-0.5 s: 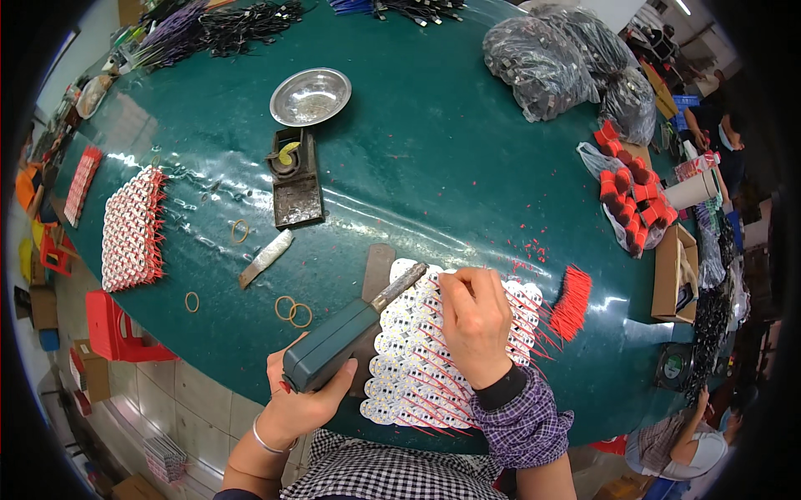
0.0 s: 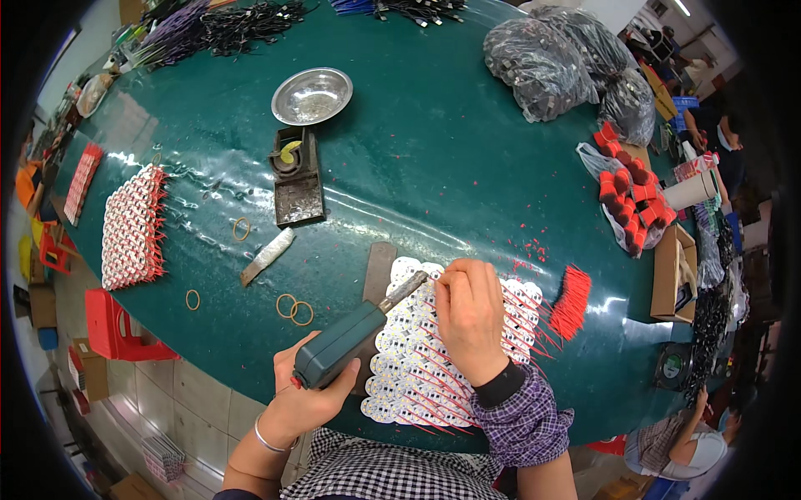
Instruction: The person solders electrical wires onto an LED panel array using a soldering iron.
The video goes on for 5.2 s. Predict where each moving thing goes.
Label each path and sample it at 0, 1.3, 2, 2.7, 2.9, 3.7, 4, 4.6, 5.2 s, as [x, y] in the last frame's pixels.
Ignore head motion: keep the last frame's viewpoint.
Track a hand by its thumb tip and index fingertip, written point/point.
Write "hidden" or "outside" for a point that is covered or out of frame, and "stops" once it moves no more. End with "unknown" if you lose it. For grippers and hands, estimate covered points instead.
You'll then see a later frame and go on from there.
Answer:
dark green soldering gun: [352, 332] [272, 330] [273, 346] [275, 340] [274, 334] [327, 322] [339, 324] [336, 328] [319, 332]
left hand: [356, 362]/[347, 355] [290, 365]/[266, 336] [293, 377]/[269, 351] [300, 372]/[281, 345] [298, 367]/[280, 340] [335, 356]/[326, 340] [344, 355]/[339, 337] [344, 355]/[338, 339] [331, 361]/[322, 343]
right hand: [441, 285]/[445, 281] [558, 312]/[562, 309] [558, 305]/[563, 303] [576, 308]/[577, 306] [577, 306]/[577, 299] [441, 298]/[432, 278] [442, 300]/[433, 278] [441, 300]/[433, 278] [429, 300]/[424, 278]

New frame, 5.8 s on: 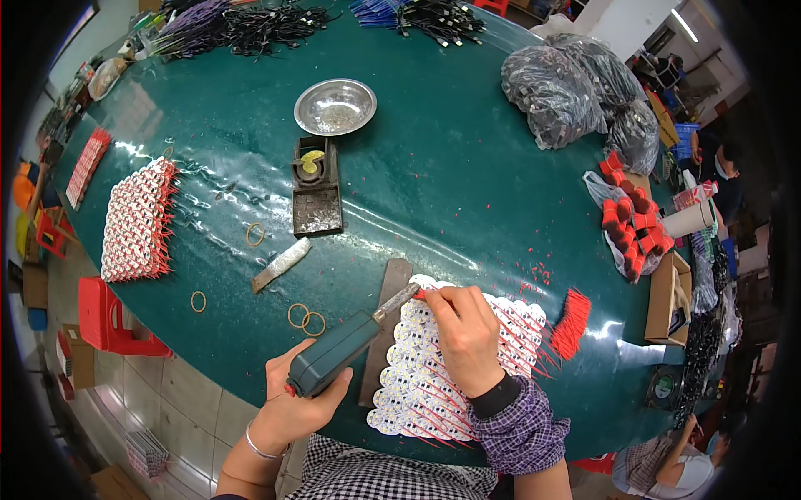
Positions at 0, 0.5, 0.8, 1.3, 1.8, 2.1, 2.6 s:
dark green soldering gun: [345, 343] [345, 340] [324, 344] [327, 352] [342, 359] [345, 359] [323, 361]
small bunch of red wires: [422, 295] [420, 295] [418, 293] [427, 314] stops
left hand: [346, 373]/[340, 355] [344, 372]/[340, 354] [340, 378]/[331, 369] [339, 383]/[332, 375] [348, 388]/[341, 374] [348, 387]/[340, 377] [337, 391]/[329, 371]
right hand: [438, 315]/[433, 292] [436, 314]/[431, 294] [435, 314]/[432, 295] [446, 337]/[439, 316] stops

